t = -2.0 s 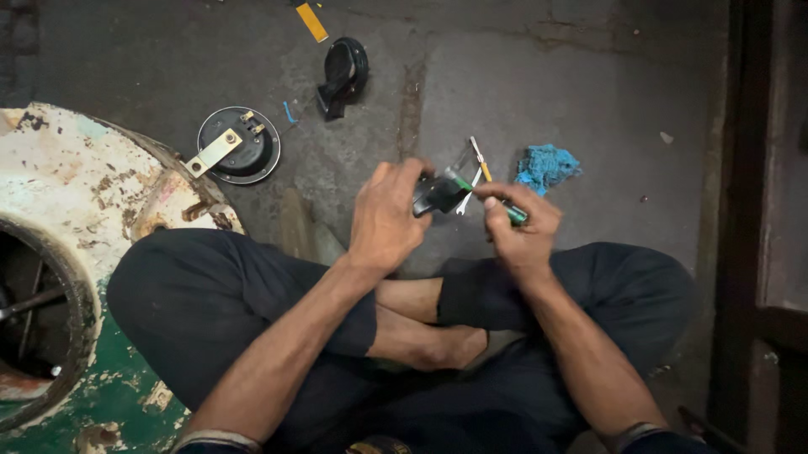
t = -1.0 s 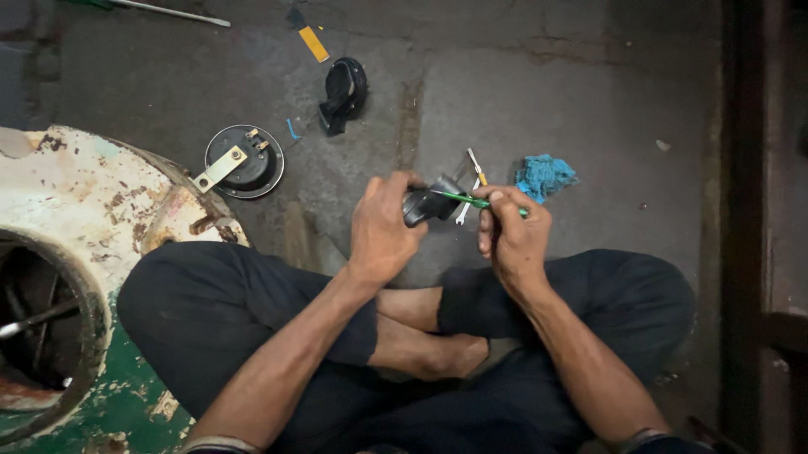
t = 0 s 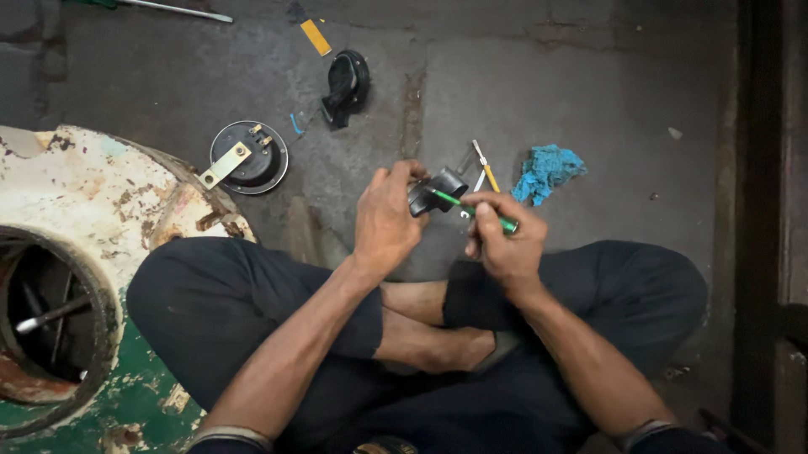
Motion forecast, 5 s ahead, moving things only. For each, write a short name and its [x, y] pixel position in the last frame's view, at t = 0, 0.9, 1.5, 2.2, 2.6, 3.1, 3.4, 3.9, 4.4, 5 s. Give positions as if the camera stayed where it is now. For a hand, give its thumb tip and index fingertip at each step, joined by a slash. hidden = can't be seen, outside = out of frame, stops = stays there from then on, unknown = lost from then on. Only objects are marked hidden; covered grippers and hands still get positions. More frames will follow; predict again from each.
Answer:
black snail horn: [434, 193] [434, 191] [429, 197] [416, 199] [417, 199] [417, 205] [417, 204] [421, 206] [425, 211] [434, 195]
small green screwdriver: [473, 211] [461, 219] [483, 190] [466, 209] [468, 204] [468, 199] [476, 196] [477, 190] stops
left hand: [424, 214]/[418, 171] [425, 214]/[416, 169] [423, 214]/[413, 165] [418, 210]/[418, 176] [418, 209]/[418, 175] [416, 209]/[417, 176] [418, 207]/[416, 176] [421, 207]/[417, 179] [424, 210]/[420, 182] [425, 190]/[421, 175]
right hand: [480, 206]/[465, 202] [464, 218]/[453, 209] [498, 184]/[479, 184] [476, 203]/[462, 200] [473, 197]/[461, 194] [480, 190]/[465, 191] [483, 189]/[468, 189] [489, 180]/[473, 183] stops

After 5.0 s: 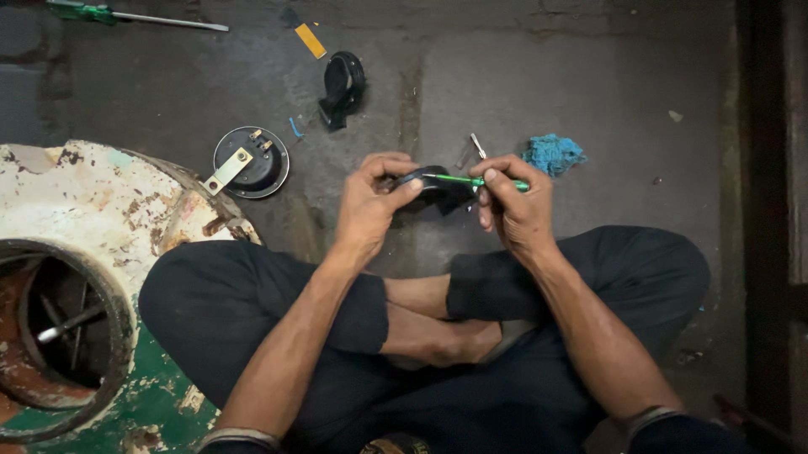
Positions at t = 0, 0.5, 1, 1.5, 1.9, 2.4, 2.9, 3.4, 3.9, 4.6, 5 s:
black snail horn: [432, 189] [431, 218] [455, 203] [419, 205] [415, 201] [417, 199] [418, 201] [414, 207] [427, 218] [428, 224] [423, 218]
small green screwdriver: [477, 182] [457, 173] [465, 172] [449, 183] [458, 230] [476, 222] [467, 227] [452, 233] [459, 238] [456, 237] [439, 231]
left hand: [423, 185]/[419, 170] [407, 175]/[423, 184] [453, 221]/[438, 153] [402, 174]/[411, 149] [425, 179]/[427, 151] [391, 162]/[418, 151] [397, 163]/[421, 155] [387, 167]/[419, 156] [430, 193]/[446, 171] [432, 194]/[446, 178] [400, 164]/[427, 172]
right hand: [488, 172]/[475, 173] [480, 176]/[469, 169] [497, 178]/[486, 170] [473, 186]/[471, 179] [472, 236]/[474, 224] [474, 225]/[459, 223] [482, 230]/[465, 231] [495, 231]/[476, 232] [475, 260]/[457, 238] [485, 229]/[468, 247] [492, 229]/[460, 238]

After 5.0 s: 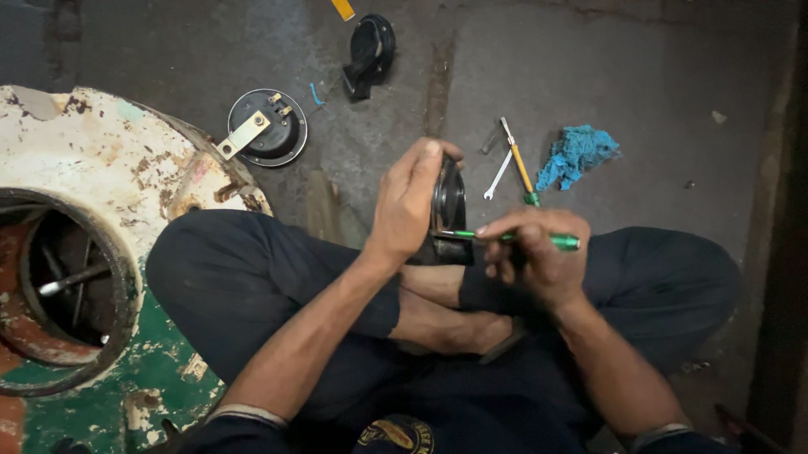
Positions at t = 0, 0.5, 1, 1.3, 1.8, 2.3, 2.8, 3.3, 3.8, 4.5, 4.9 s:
black snail horn: [448, 208] [446, 202] [444, 201] [446, 197] [339, 170] [308, 206] [382, 233] [395, 185] [394, 200] [395, 206] [385, 201]
small green screwdriver: [508, 238] [500, 239] [502, 237] [504, 227] [430, 186] [428, 192] stops
blue rag: [578, 154] [578, 154] [578, 154] [578, 154] [578, 154] [554, 178] [364, 234] [386, 233] [383, 239] [419, 236] [372, 221]
left hand: [431, 148]/[457, 159] [415, 145]/[448, 153] [416, 147]/[447, 150] [420, 149]/[448, 149] [260, 116]/[329, 112] [251, 140]/[289, 139] [357, 151]/[372, 155] [381, 153]/[398, 159] [377, 152]/[390, 149] [378, 148]/[393, 151] [372, 145]/[390, 151]
right hand: [527, 229]/[486, 233] [518, 271]/[478, 232] [512, 276]/[472, 236] [528, 258]/[481, 228] [474, 191]/[458, 157] [560, 170]/[573, 151] [391, 192]/[391, 159] [395, 245]/[378, 207] [385, 261]/[378, 236] [448, 228]/[442, 218] [380, 267]/[378, 209]

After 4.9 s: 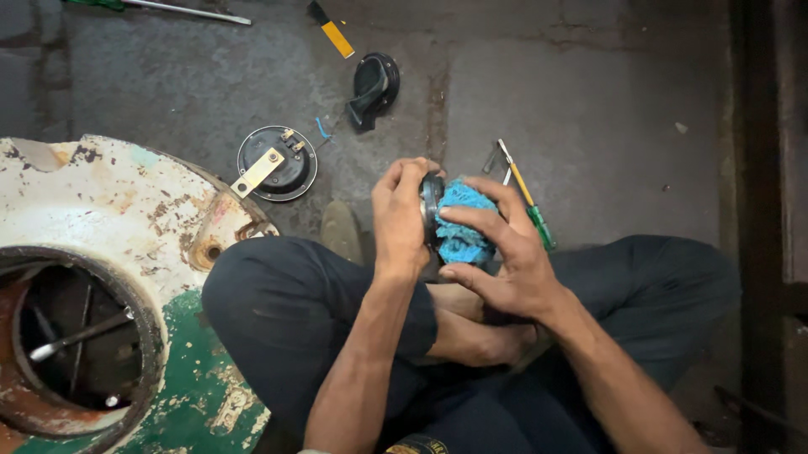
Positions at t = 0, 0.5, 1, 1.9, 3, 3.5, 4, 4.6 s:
black snail horn: [432, 214] [434, 213] [446, 235] [447, 236] [445, 243] [450, 239] [460, 238] [458, 238]
blue rag: [465, 224] [462, 227] [487, 244] [502, 223] [515, 224] [505, 265] [515, 291] [508, 257]
left hand: [418, 162]/[433, 167] [423, 165]/[436, 176] [447, 174]/[460, 183] [446, 178]/[451, 184] [450, 187]/[464, 202] [454, 181]/[463, 195] stops
right hand: [448, 274]/[451, 217] [453, 255]/[442, 223] [484, 264]/[463, 254] [500, 253]/[470, 223] [507, 241]/[473, 223] [494, 285]/[468, 259] [499, 294]/[474, 272] [488, 269]/[478, 236]

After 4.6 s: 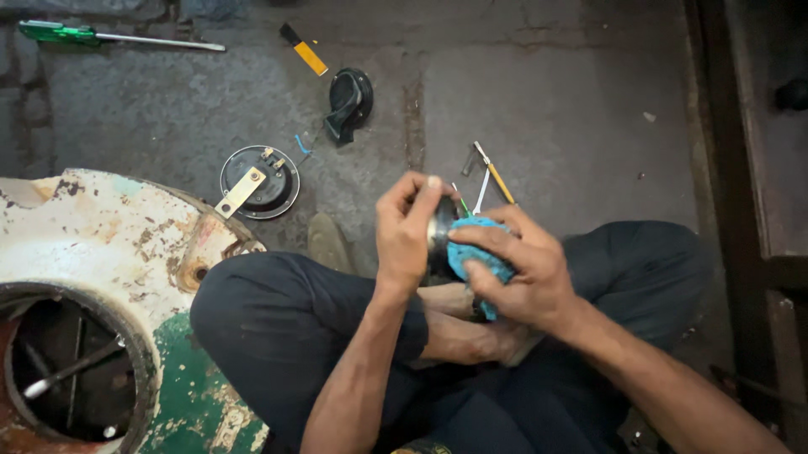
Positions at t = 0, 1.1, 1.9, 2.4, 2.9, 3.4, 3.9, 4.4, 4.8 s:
black snail horn: [441, 238] [454, 245] [453, 246] [444, 245] [421, 229] [433, 211] [425, 215] [417, 220] [417, 220]
blue rag: [480, 252] [487, 229] [487, 218] [512, 221] [514, 199] [502, 199] [488, 200] [474, 212] [462, 213]
left hand: [435, 182]/[447, 195] [444, 183]/[449, 195] [450, 192]/[449, 203] [459, 191]/[466, 201] [436, 195]/[429, 197] [462, 183]/[458, 171] [474, 206]/[468, 189] [483, 208]/[479, 186] [467, 210]/[464, 197]
right hand: [470, 266]/[457, 234] [470, 218]/[470, 199] [473, 205]/[475, 201] [528, 192]/[498, 188] [550, 184]/[506, 168] [526, 192]/[503, 183] [525, 191]/[493, 184] [490, 211]/[484, 197] [475, 225]/[484, 205]

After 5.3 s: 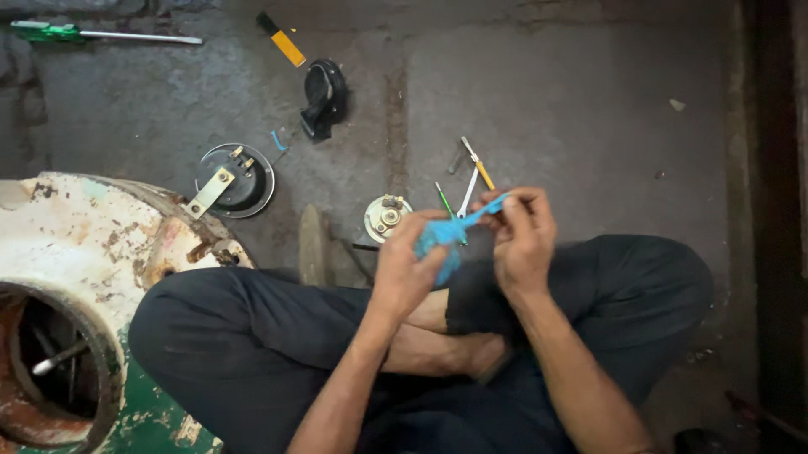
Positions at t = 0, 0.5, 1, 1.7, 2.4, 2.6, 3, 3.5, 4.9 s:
black snail horn: [323, 97] [323, 97] [323, 97] [323, 97] [354, 106] [349, 136] [398, 208] [371, 227] [381, 242]
blue rag: [441, 242] [422, 345] [43, 383] [510, 225] [507, 220] [524, 187] [502, 232] [365, 272] [452, 265]
thin blue cloth strip: hidden [515, 267] [593, 224] [747, 141] stops
left hand: [446, 240]/[443, 218] [421, 337]/[434, 324] [123, 378]/[115, 351] [399, 275]/[436, 234] [350, 119]/[358, 71] [355, 148]/[359, 102] [411, 229]/[362, 170] [381, 245]/[356, 201] [389, 266]/[349, 210]
right hand: [511, 201]/[507, 197] [584, 145]/[587, 151] [715, 79]/[719, 67] [527, 190]/[514, 168] [516, 179]/[497, 185] [550, 155]/[519, 160] [508, 236]/[506, 199] [369, 305]/[358, 284] [455, 234]/[447, 233]

